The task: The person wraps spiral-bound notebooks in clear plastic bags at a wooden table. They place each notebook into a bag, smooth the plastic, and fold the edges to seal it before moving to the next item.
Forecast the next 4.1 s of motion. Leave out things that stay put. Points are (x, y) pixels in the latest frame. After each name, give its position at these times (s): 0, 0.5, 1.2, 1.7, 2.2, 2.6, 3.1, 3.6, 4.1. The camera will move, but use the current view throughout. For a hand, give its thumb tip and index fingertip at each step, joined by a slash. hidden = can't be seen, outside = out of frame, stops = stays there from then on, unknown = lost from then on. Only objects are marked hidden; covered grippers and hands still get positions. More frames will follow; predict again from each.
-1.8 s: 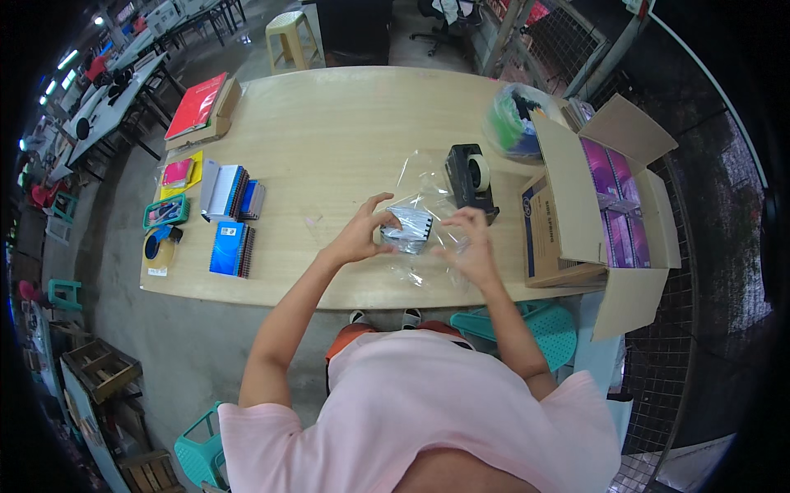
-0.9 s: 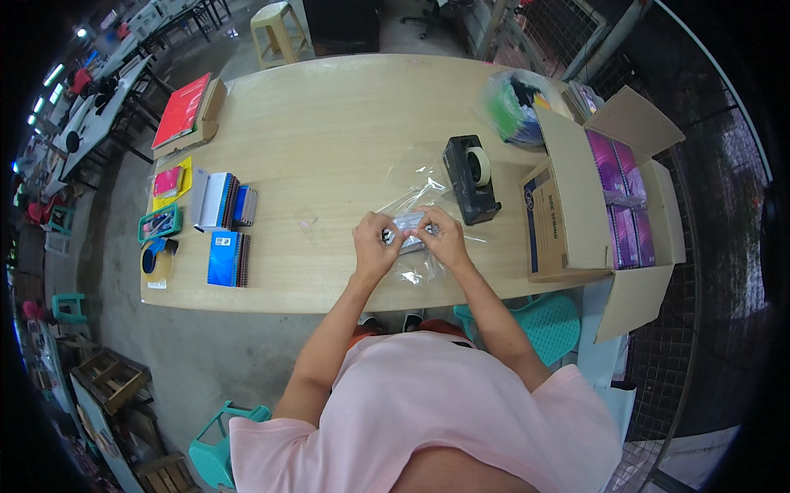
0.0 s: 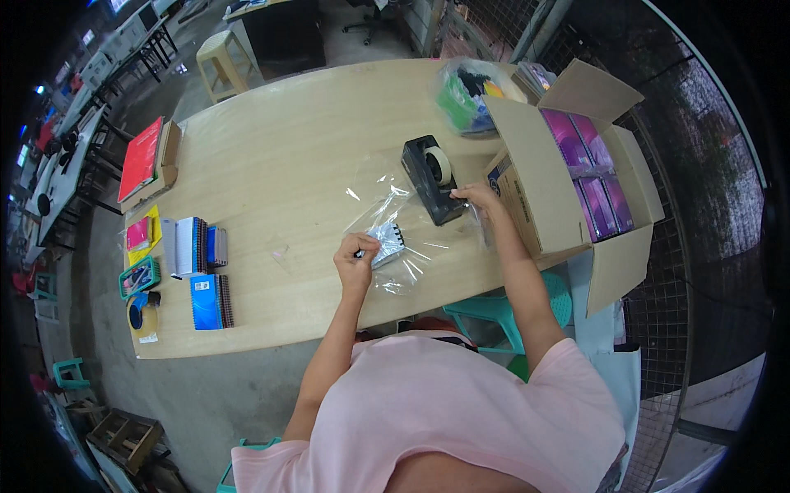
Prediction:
plastic-wrapped stack of purple spiral notebooks: (384, 244) (383, 244) (384, 247) (384, 249) (375, 249) (419, 299) (667, 175) (614, 140) (634, 160)
clear plastic wrapping sheet: (386, 196) (386, 196) (386, 196) (386, 196) (386, 196) (386, 196) (391, 211) (384, 224) (389, 254)
left hand: (374, 250)/(374, 249) (375, 250)/(374, 250) (389, 255)/(384, 257) (386, 254)/(383, 255) (383, 275)/(363, 227) (377, 247)/(380, 233) (367, 240)/(366, 225) (356, 275)/(349, 257) (413, 285)/(388, 257)
right hand: (450, 190)/(450, 194) (457, 228)/(456, 232) (395, 253)/(404, 259) (401, 255)/(412, 246) (405, 261)/(413, 251) (433, 310)/(441, 270) (669, 184)/(680, 172) (607, 164)/(612, 139) (428, 279)/(423, 218)

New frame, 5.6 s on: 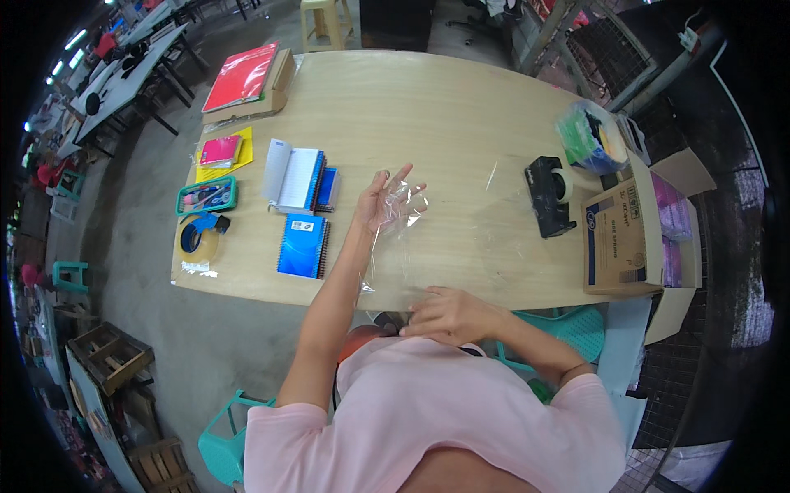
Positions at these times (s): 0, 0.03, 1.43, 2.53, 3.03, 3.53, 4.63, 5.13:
stack of blue spiral notebooks: (300, 179) (300, 179) (300, 179) (300, 179) (304, 180) (300, 180) (434, 176) (476, 173)
clear plastic wrapping sheet: (393, 234) (396, 232) (457, 289) (448, 236) (458, 269) stops
left hand: (380, 172)/(390, 178) (383, 170)/(393, 176) (452, 324)/(451, 296) (461, 243)/(463, 218) (283, 215)/(279, 223) (285, 189)/(260, 186) (440, 202)/(408, 158) (432, 228)/(427, 209)
right hand: (430, 332)/(413, 324) (437, 310)/(429, 296) (475, 334)/(463, 308) (441, 179)/(438, 168) (301, 172)/(330, 155) (321, 156)/(342, 158) (425, 202)/(439, 159) (480, 176)/(481, 161)

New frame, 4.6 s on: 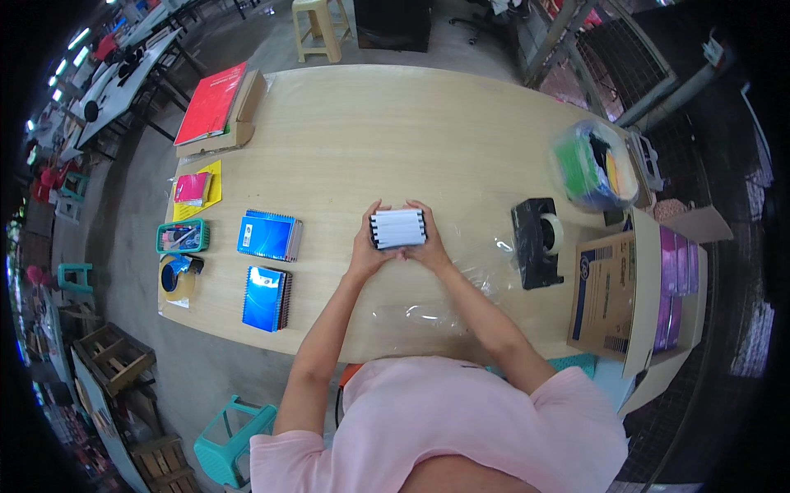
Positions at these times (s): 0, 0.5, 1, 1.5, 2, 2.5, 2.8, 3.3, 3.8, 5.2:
stack of blue spiral notebooks: (397, 228) (445, 226) (458, 327) (437, 317) (433, 324) (434, 317) (434, 315) (429, 322) stops
clear plastic wrapping sheet: (420, 320) (420, 320) (405, 312) (416, 307) (418, 310) (415, 309) (413, 318) (416, 322) (424, 314) (416, 316)
left hand: (406, 253)/(373, 202) (391, 287)/(388, 265) (418, 295)/(422, 275) (416, 260)/(401, 253) (418, 258)/(404, 251) (416, 259)/(405, 249) (377, 333)/(392, 318) (381, 350)/(385, 341) (369, 321)/(367, 300) (437, 353)/(444, 328)
right hand: (388, 255)/(407, 203) (448, 231)/(457, 205) (472, 309)/(449, 292) (425, 320)/(425, 287) (417, 330)/(423, 296) (418, 322)/(424, 290) (421, 319)/(432, 283) (418, 374)/(419, 350) (472, 335)/(474, 330) (438, 289)/(436, 286)

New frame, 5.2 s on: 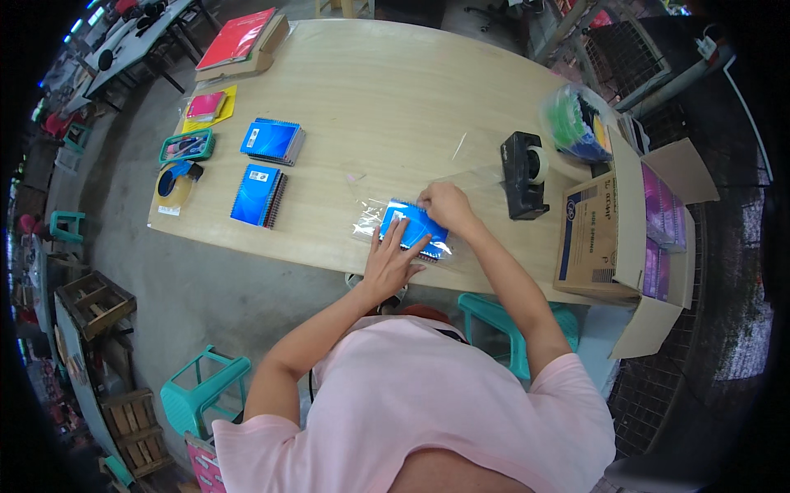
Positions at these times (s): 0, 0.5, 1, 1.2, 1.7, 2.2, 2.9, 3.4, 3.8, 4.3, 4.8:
left hand: (420, 269)/(430, 237) (418, 270)/(425, 233) (420, 260)/(425, 232) (421, 256)/(423, 229) (425, 256)/(420, 221) (396, 246)/(409, 227) (392, 247)/(403, 229) (395, 246)/(405, 229) (402, 253)/(407, 223) (410, 249)/(390, 226) (399, 255)/(376, 197)
right hand: (426, 201)/(424, 200) (422, 216)/(419, 214) (423, 225)/(421, 222) (422, 228)/(419, 223) (411, 231)/(418, 223) (413, 252)/(417, 226) (542, 199)/(541, 204) (467, 225)/(469, 216) (423, 246)/(461, 208) (406, 222)/(415, 184) (391, 244)/(426, 191)

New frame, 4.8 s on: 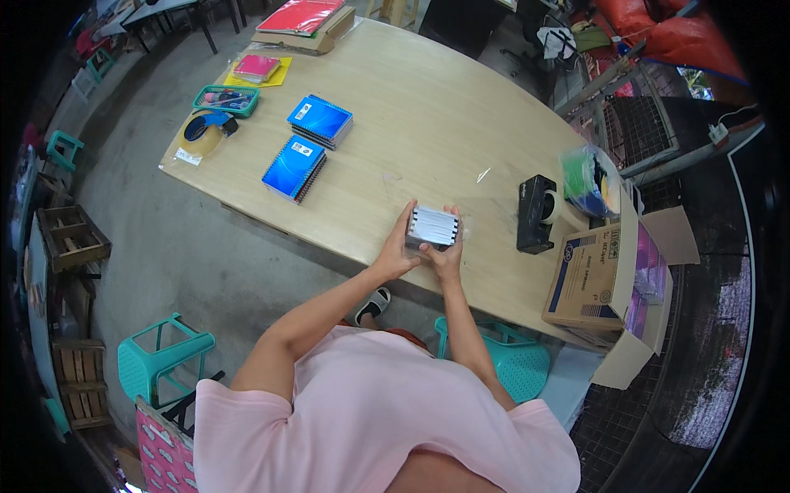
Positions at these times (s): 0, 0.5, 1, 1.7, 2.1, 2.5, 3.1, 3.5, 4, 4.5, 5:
left hand: (421, 257)/(412, 199) (424, 249)/(412, 219) (409, 257)/(437, 231) (410, 258)/(441, 229) (444, 180)/(446, 144) (427, 250)/(424, 210) (432, 237)/(428, 225) (434, 230)/(429, 221) (422, 233)/(427, 213) (419, 238)/(424, 231) (420, 233)/(425, 228)
right hand: (418, 245)/(454, 206) (460, 217)/(478, 201) (469, 226)/(459, 222) (432, 229)/(446, 180) (432, 226)/(452, 179) (431, 227)/(448, 179) (431, 226)/(443, 179) (437, 234)/(464, 197) (438, 229)/(437, 218) (546, 236)/(547, 241) (531, 252)/(526, 252)

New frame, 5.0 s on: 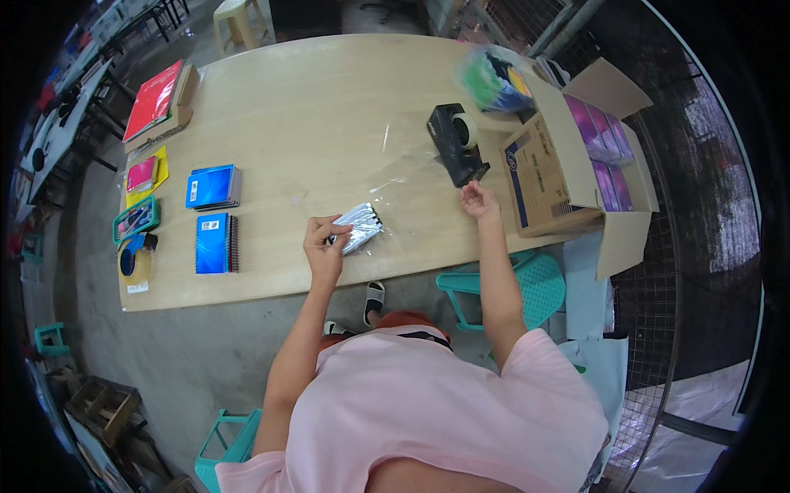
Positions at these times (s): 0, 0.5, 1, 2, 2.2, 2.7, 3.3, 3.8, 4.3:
left hand: (348, 235)/(349, 228) (354, 232)/(353, 229) (354, 234)/(342, 210) (328, 253)/(323, 215) (319, 260)/(312, 211) (360, 251)/(331, 211) (360, 239)/(343, 224) (362, 258)/(355, 231) (357, 267)/(363, 236)
right hand: (474, 181)/(470, 184) (368, 227)/(372, 235) (369, 236)/(381, 235) (380, 254)/(362, 214) (399, 225)/(404, 185) (351, 257)/(352, 193) (373, 230)/(374, 217) (379, 193)/(367, 179) (385, 207)/(373, 206)

